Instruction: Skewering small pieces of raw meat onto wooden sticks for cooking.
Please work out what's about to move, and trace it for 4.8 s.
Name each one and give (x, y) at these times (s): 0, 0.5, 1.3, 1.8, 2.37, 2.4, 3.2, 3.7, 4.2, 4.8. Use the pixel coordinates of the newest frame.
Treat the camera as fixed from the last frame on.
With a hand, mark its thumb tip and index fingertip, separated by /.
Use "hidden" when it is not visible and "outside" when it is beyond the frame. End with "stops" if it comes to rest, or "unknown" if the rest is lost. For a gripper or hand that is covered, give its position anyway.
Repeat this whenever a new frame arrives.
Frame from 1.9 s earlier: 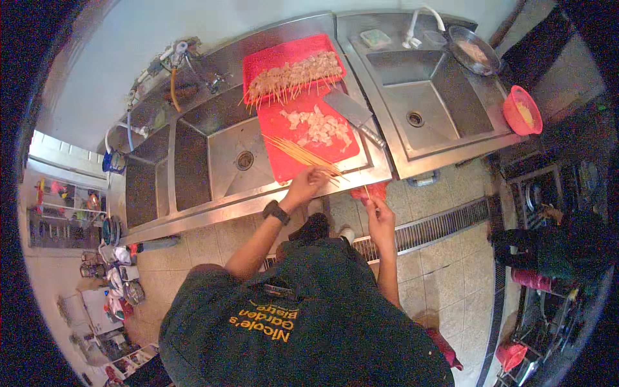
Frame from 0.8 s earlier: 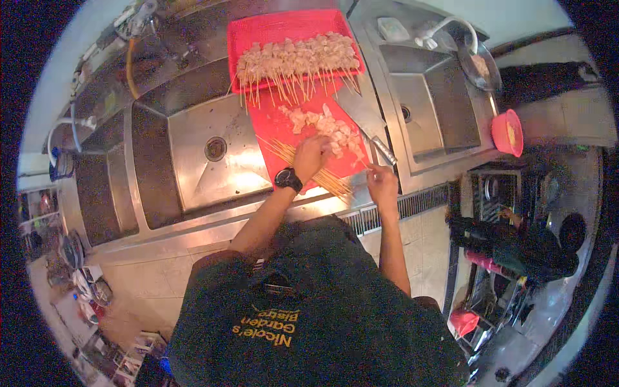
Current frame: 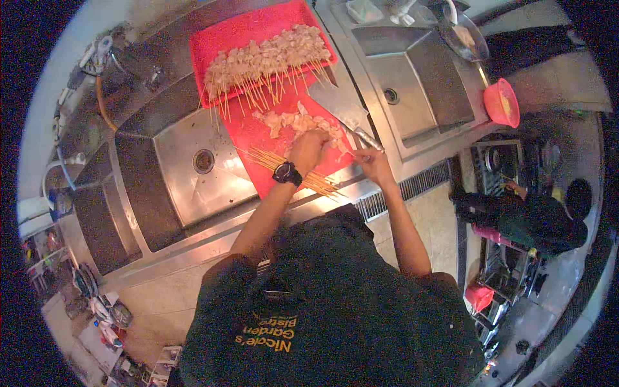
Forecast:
wooden skewer: (352, 150) (350, 154) (373, 156) (388, 147) (397, 151) (397, 151) (388, 151) (378, 163) (359, 164) (351, 158)
small raw meat piece: (326, 139) (333, 139) (350, 147) (356, 137) (376, 150) (377, 149) (379, 136) (373, 160) (354, 161) (346, 156)
left hand: (325, 142)/(329, 137) (332, 137)/(335, 133) (349, 140)/(346, 134) (346, 133)/(350, 126) (375, 140)/(379, 145) (378, 140)/(381, 145) (375, 133)/(376, 130) (342, 157)/(334, 148) (332, 154)/(330, 144) (327, 157)/(332, 149)
right hand: (354, 159)/(354, 152) (354, 159)/(351, 151) (384, 160)/(379, 153) (402, 156)/(396, 148) (411, 153)/(405, 150) (411, 154)/(406, 151) (396, 159)/(391, 150) (384, 168)/(378, 161) (364, 169)/(355, 159) (357, 163)/(347, 159)

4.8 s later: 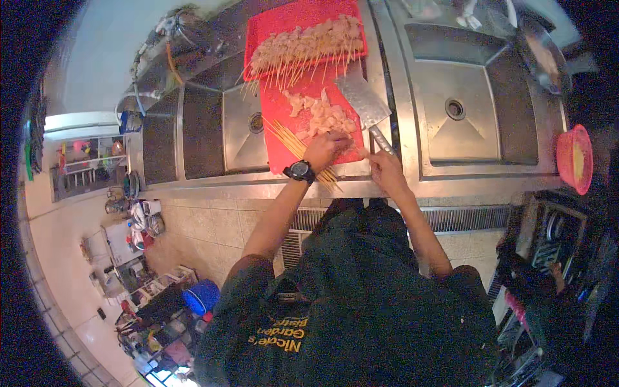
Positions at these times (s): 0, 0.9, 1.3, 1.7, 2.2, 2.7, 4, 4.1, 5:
wooden skewer: (368, 157) (371, 158) (374, 160) (376, 144) (364, 139) (352, 145) (347, 149) (349, 150) (343, 149)
small raw meat piece: (364, 153) (366, 154) (370, 155) (373, 141) (361, 135) (350, 143) (349, 150) (352, 152) (344, 150)
small raw meat piece: hidden hidden hidden hidden (347, 130) (337, 128) (321, 121) (325, 123) (319, 138)
left hand: (341, 147)/(350, 141) (350, 149)/(355, 146) (351, 145)/(350, 135) (352, 135)/(354, 129) (347, 134)/(348, 123) (336, 122)/(345, 122) (319, 122)/(329, 118) (312, 122)/(321, 117) (313, 146)/(315, 133)
right hand: (374, 164)/(364, 156) (378, 168)/(373, 159) (382, 168)/(378, 159) (389, 156)/(382, 147) (373, 147)/(369, 140) (356, 152)/(356, 141) (355, 161)/(358, 156) (357, 161)/(359, 155) (354, 156)/(353, 149)

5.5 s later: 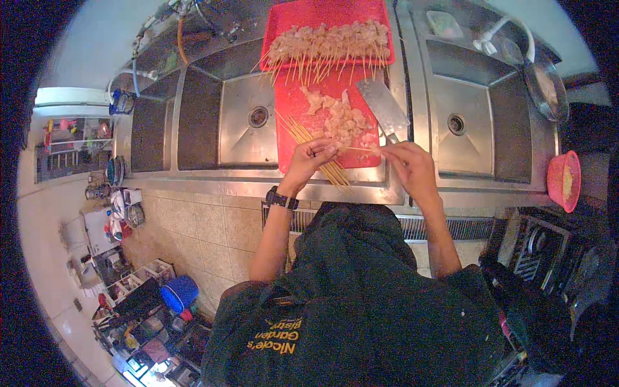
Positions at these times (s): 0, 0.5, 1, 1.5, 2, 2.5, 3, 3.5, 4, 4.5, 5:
wooden skewer: (370, 150) (373, 152) (373, 157) (369, 158) (367, 160) (369, 156) (370, 157) (371, 157) (377, 159) (376, 158) (382, 162)
small raw meat piece: (375, 151) (377, 152) (372, 157) (369, 159) (370, 164) (370, 159) (371, 159) (372, 157) (376, 157) (374, 156) (380, 160)
small raw meat piece: (339, 147) (346, 150) (349, 134) (352, 131) (345, 128) (349, 130) (356, 131) (368, 145) (371, 148) (370, 148) (375, 154)
left hand: (333, 149)/(336, 142) (345, 151)/(347, 145) (351, 138)/(351, 124) (351, 125)/(360, 116) (337, 123)/(342, 111) (343, 124)/(350, 111) (349, 125)/(360, 119) (364, 136)/(375, 134) (368, 152)/(369, 146) (337, 130)/(335, 130) (347, 118)/(342, 112)
right hand: (391, 157)/(383, 148) (393, 160)/(383, 149) (378, 162)/(376, 158) (376, 165)/(374, 159) (378, 170)/(378, 162) (377, 166)/(377, 161) (379, 166)/(377, 158) (375, 160)/(375, 154) (380, 162)/(380, 157) (382, 163)/(382, 159) (386, 167)/(389, 162)

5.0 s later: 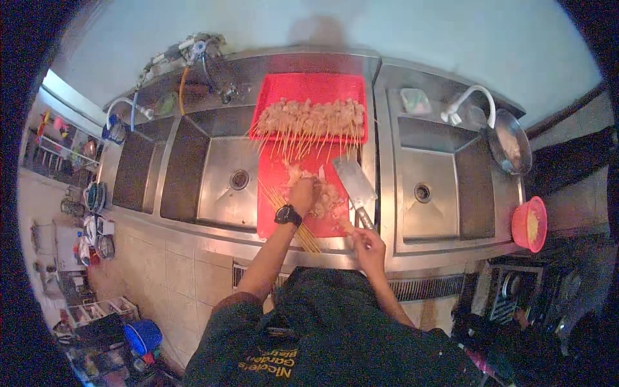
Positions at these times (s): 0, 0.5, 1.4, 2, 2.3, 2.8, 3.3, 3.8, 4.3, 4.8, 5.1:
wooden skewer: (351, 230) (350, 201) (363, 221) (337, 201) (335, 203) (339, 205) (348, 207) (345, 218) stops
small raw meat piece: (349, 228) (348, 200) (362, 219) (336, 200) (334, 203) (337, 205) (347, 206) (343, 217) stops
small raw meat piece: (344, 223) (344, 194) (357, 213) (330, 196) (328, 198) (331, 200) (340, 201) (337, 212) stops
small raw meat piece: (315, 182) (311, 175) (324, 189) (308, 181) (311, 185) (313, 187) (321, 190) (324, 197) (319, 209) (320, 205) (309, 197)
left hand: (320, 189)/(317, 183) (319, 182)/(317, 167) (317, 193)/(321, 187) (300, 186)/(306, 178) (309, 186)/(312, 178) (312, 187)/(315, 179) (318, 195)/(323, 189) (327, 197)/(328, 187) (324, 209)/(325, 201) (318, 205)/(322, 199) (314, 203)/(318, 196)
right hand: (354, 235)/(357, 230) (356, 205)/(358, 201) (366, 225)/(368, 222) (343, 204)/(348, 198) (343, 208)/(345, 201) (341, 210)/(344, 202) (352, 211)/(354, 206) (347, 220)/(351, 214) (349, 224)/(350, 217) stops

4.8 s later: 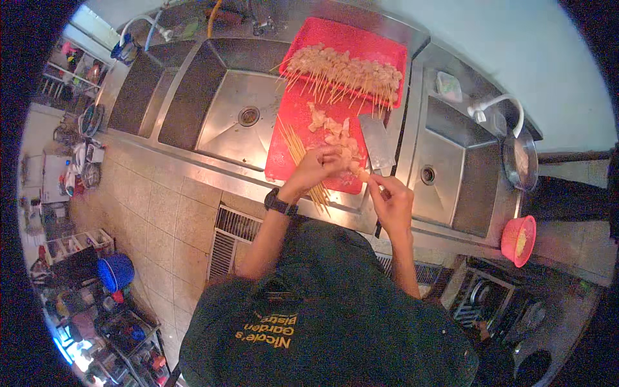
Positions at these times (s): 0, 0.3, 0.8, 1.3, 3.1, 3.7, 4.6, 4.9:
wooden skewer: (365, 176) (367, 177) (356, 174) (358, 173) (375, 189) (372, 185) (358, 172) (364, 174)
small raw meat piece: (364, 175) (367, 177) (355, 173) (357, 173) (373, 186) (371, 183) (357, 172) (363, 173)
small raw meat piece: (356, 169) (358, 171) (350, 166) (352, 167) (371, 179) (368, 177) (352, 164) (358, 166)
small raw meat piece: (343, 157) (333, 146) (334, 141) (342, 148) (369, 172) (366, 168) (348, 155) (353, 157)
left hand: (343, 156)/(346, 151) (339, 153)/(342, 148) (328, 138)/(341, 129) (335, 143)/(348, 136) (326, 141)/(331, 131) (338, 152)/(337, 142) (326, 139)/(330, 132) (327, 143)/(332, 137)
right hand: (373, 182)/(374, 177) (374, 182)/(375, 178) (362, 180)/(363, 175) (362, 179)/(364, 175) (379, 194)/(381, 192) (376, 190)/(378, 188) (363, 178)/(366, 174) (368, 179)/(371, 176)

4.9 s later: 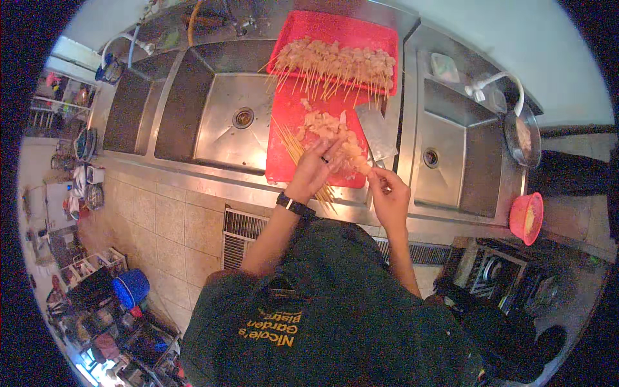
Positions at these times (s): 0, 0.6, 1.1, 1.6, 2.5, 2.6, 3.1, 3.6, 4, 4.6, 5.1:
wooden skewer: (367, 169) (353, 169) (353, 167) (354, 170) (370, 170) (373, 170) (375, 174) (367, 161) (335, 157) (330, 155) (329, 156)
small raw meat piece: (366, 168) (352, 169) (353, 168) (353, 171) (369, 169) (372, 170) (374, 174) (366, 160) (334, 156) (329, 154) (329, 155)
small raw meat piece: (360, 162) (346, 162) (349, 161) (349, 163) (368, 162) (371, 163) (372, 167) (364, 153) (330, 150) stops
small raw meat piece: (354, 153) (340, 154) (343, 153) (344, 154) (367, 154) (370, 155) (371, 160) (362, 146) (326, 143) stops
small raw meat piece: (335, 138) (324, 133) (332, 137) (332, 139) (364, 144) (368, 145) (374, 149) (358, 138) (321, 136) (315, 133) (317, 133)
left hand: (325, 140)/(330, 133) (321, 133)/(327, 119) (328, 136)/(338, 125) (326, 139)/(340, 132) (362, 146)/(372, 146) (366, 149)/(375, 148) (374, 145)/(381, 145) (357, 142)/(362, 129) (326, 145)/(326, 140) (313, 131)/(321, 128) (310, 128)/(318, 124)
right hand: (372, 174)/(374, 170) (360, 174)/(362, 170) (361, 177)/(363, 169) (362, 179)/(363, 172) (369, 175)/(371, 169) (374, 176)/(375, 170) (375, 179)/(376, 174) (369, 167)/(370, 162) (339, 162)/(340, 157) (333, 161)/(335, 155) (332, 161)/(334, 156)

